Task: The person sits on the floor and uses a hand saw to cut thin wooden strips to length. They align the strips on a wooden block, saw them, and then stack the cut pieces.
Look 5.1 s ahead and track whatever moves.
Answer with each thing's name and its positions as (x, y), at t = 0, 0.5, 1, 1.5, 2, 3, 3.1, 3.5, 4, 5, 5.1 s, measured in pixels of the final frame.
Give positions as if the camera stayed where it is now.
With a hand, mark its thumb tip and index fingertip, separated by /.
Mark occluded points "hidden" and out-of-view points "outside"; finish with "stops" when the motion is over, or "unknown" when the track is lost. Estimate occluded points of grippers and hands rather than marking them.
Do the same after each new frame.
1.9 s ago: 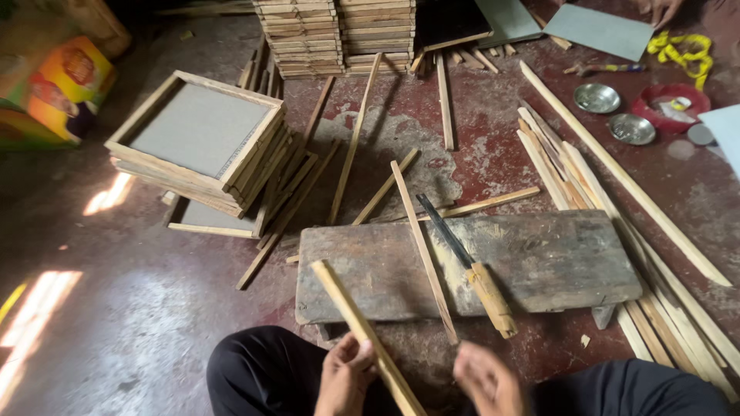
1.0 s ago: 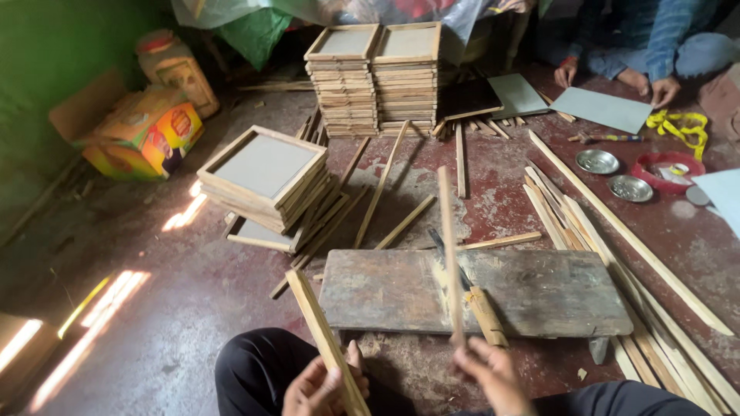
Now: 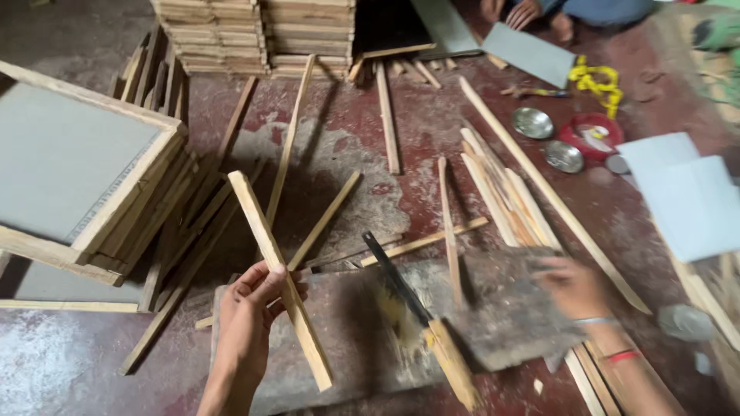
pair of pale wooden strips: (280, 278) (273, 276) (258, 283) (206, 257) (229, 247) (351, 327) (352, 326) (352, 325) (336, 340) (350, 348) (353, 349)
pale wooden strip: (324, 221) (324, 221) (324, 221) (324, 221) (356, 172) (382, 309) (382, 308) (381, 306) (370, 318) (396, 326) (388, 337)
long pale wooden strip: (567, 268) (567, 268) (578, 241) (600, 220) stops
left hand: (280, 268)/(289, 270) (276, 265)/(281, 268) (257, 273)/(268, 272) (218, 259)/(212, 250) (239, 250)/(234, 237) (359, 341)/(354, 313) (357, 342)/(354, 313) (359, 340)/(357, 316) (343, 336)/(350, 319) (357, 340)/(343, 326) (358, 342)/(345, 327)
right hand: (541, 274)/(538, 261) (582, 304)/(591, 275) (575, 250)/(578, 238) (312, 225)/(318, 211) (338, 193)/(348, 169) (376, 379)/(379, 326) (378, 375)/(381, 327) (374, 377)/(377, 330) outside/(359, 332) (393, 399)/(410, 347) (388, 408)/(402, 351)

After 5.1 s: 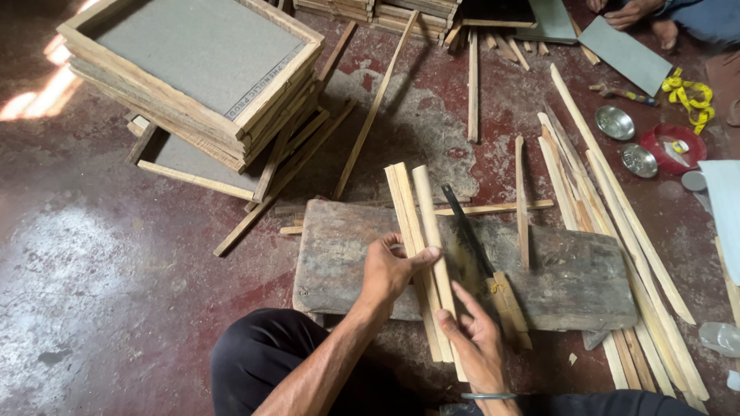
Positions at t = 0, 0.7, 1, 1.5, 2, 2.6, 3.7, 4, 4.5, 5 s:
pair of pale wooden strips: (420, 262) (422, 267) (423, 268) (397, 246) (399, 255) (392, 266) (374, 147) (383, 154) (387, 244) (371, 295)
pale wooden strip: (442, 273) (439, 270) (439, 270) (413, 240) (410, 248) (400, 256) (366, 137) (374, 142) (390, 228) (376, 282)
pale wooden strip: (494, 208) (494, 208) (494, 208) (494, 208) (494, 208) (494, 208) (508, 109) (447, 226) (433, 269) (431, 271)
left hand: (432, 253)/(417, 244) (434, 257)/(426, 249) (433, 257)/(428, 253) (404, 231)/(397, 226) (388, 224)/(333, 193) (393, 273)/(408, 253) (372, 173)/(358, 136) (374, 179)/(358, 140) (396, 256)/(399, 226) (384, 311)/(392, 278)
right hand: (439, 315)/(455, 283) (439, 310)/(444, 278) (443, 310)/(446, 279) (437, 326)/(466, 291) (445, 311)/(462, 281) (475, 295)/(483, 264) (509, 119)/(513, 108) (446, 218)/(441, 215) (438, 342)/(447, 303) (418, 354)/(432, 334)

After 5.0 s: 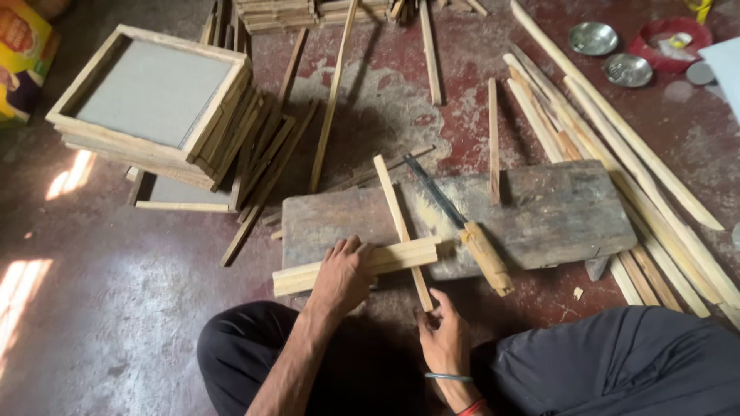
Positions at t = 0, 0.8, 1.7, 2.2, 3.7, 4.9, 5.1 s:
hand saw with wooden handle: (465, 228) (465, 228) (474, 203) (463, 214) (438, 236) (441, 253) (456, 302)
pair of pale wooden strips: (356, 269) (358, 265) (359, 261) (355, 254) (358, 254) (356, 258) (355, 260)
pale wooden strip: (358, 257) (360, 251) (362, 248) (356, 241) (357, 239) (356, 242) (353, 245)
pale wooden strip: (404, 233) (415, 224) (409, 208) stops
left hand: (373, 281)/(372, 249) (373, 277)/(372, 244) (372, 269)/(373, 245) (374, 263)/(370, 234) (374, 260)/(374, 230) (373, 268)/(373, 237) (374, 267)/(375, 238)
right hand: (418, 315)/(432, 294) (433, 298)/(432, 289) (488, 200)/(498, 193) (469, 232)/(487, 216) (437, 257)/(445, 240) (439, 277)/(451, 259) (455, 326)/(471, 296)

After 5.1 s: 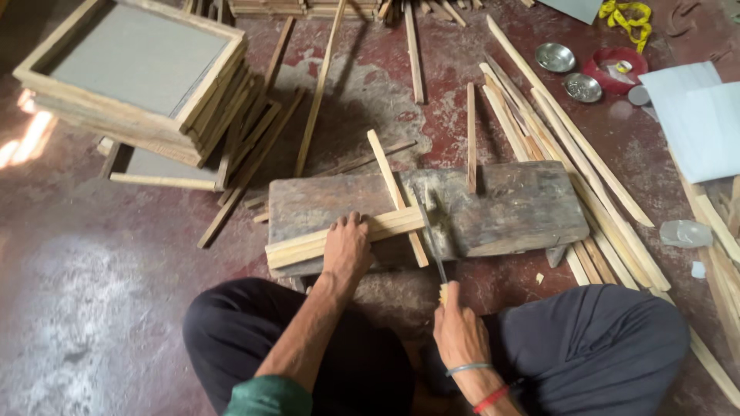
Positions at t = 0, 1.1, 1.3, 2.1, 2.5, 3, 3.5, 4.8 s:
hand saw with wooden handle: (444, 281) (442, 261) (435, 245) (493, 306) (498, 309) (495, 306) stops
pair of pale wooden strips: (346, 243) (345, 239) (347, 240) (348, 240) (357, 240) (357, 237) (361, 239) (277, 204)
left hand: (364, 250)/(366, 223) (361, 240)/(368, 220) (357, 240)/(363, 218) (363, 247)/(364, 215) (358, 247)/(370, 220) (354, 252)/(370, 222) (363, 243)/(373, 225) (301, 193)/(307, 183)
right hand: (440, 305)/(455, 278) (436, 283)/(449, 257) (430, 266)/(442, 246) (482, 324)/(492, 313) (484, 323)/(490, 319) (482, 318)/(489, 314) (484, 321)/(492, 315) (481, 323)/(493, 310)

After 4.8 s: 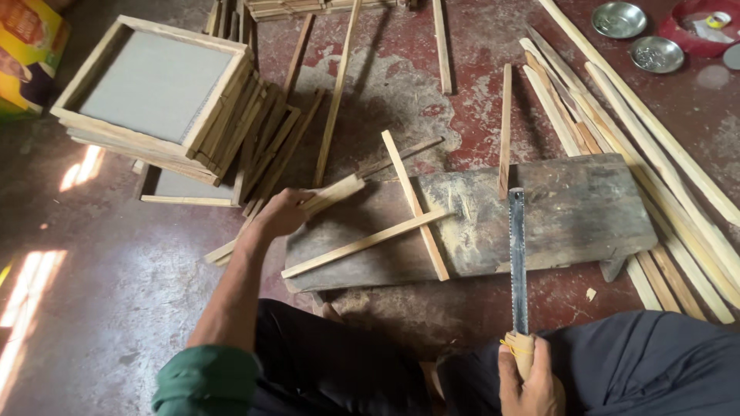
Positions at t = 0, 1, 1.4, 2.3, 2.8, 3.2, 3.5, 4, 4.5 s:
hand saw with wooden handle: (520, 333) (463, 256) (471, 254) (454, 225) (458, 233) (453, 220) (455, 228) (464, 233) (461, 234)
pair of pale wooden strips: (286, 220) (300, 203) stops
pale wooden strip: (365, 243) (364, 240) (371, 241) (374, 238) (376, 241) (377, 239) stops
left hand: (312, 205)/(320, 193) (417, 222)/(423, 211) (427, 222)/(430, 214) (433, 220)/(420, 216) (436, 221)/(420, 219) (436, 222)/(423, 214) stops
right hand: (505, 353)/(521, 337) (437, 271)/(464, 266) (452, 264)/(462, 263) (447, 237)/(459, 234) (448, 249)/(460, 240) (448, 240)/(456, 239) (446, 242)/(456, 234) (458, 258)/(465, 255) (450, 245)/(462, 230)

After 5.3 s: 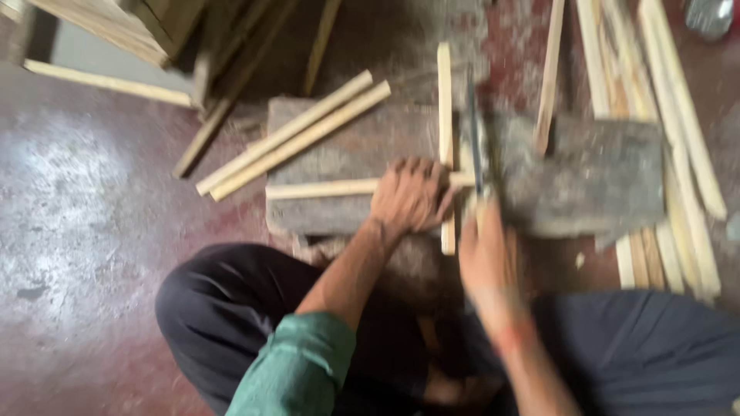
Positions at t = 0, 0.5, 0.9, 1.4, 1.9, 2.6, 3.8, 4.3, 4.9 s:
hand saw with wooden handle: (480, 194) (481, 190) (477, 180) (482, 209) (482, 238) (483, 185) (483, 180) (479, 229) (479, 227)
left hand: (456, 193)/(440, 174) (455, 184)/(438, 168) (457, 191)/(439, 174) (453, 188)/(435, 173) (461, 180)/(440, 166) (456, 179)/(437, 165) (457, 182)/(438, 166) (458, 171)/(442, 152) (456, 169)/(434, 153)
right hand: (468, 227)/(478, 218) (471, 212)/(478, 204) (465, 209)/(476, 208) (467, 219)/(472, 213) (471, 235)/(475, 229) (468, 203)/(473, 200) (466, 202)/(470, 201) (464, 225)/(466, 222) (462, 222)/(465, 219)

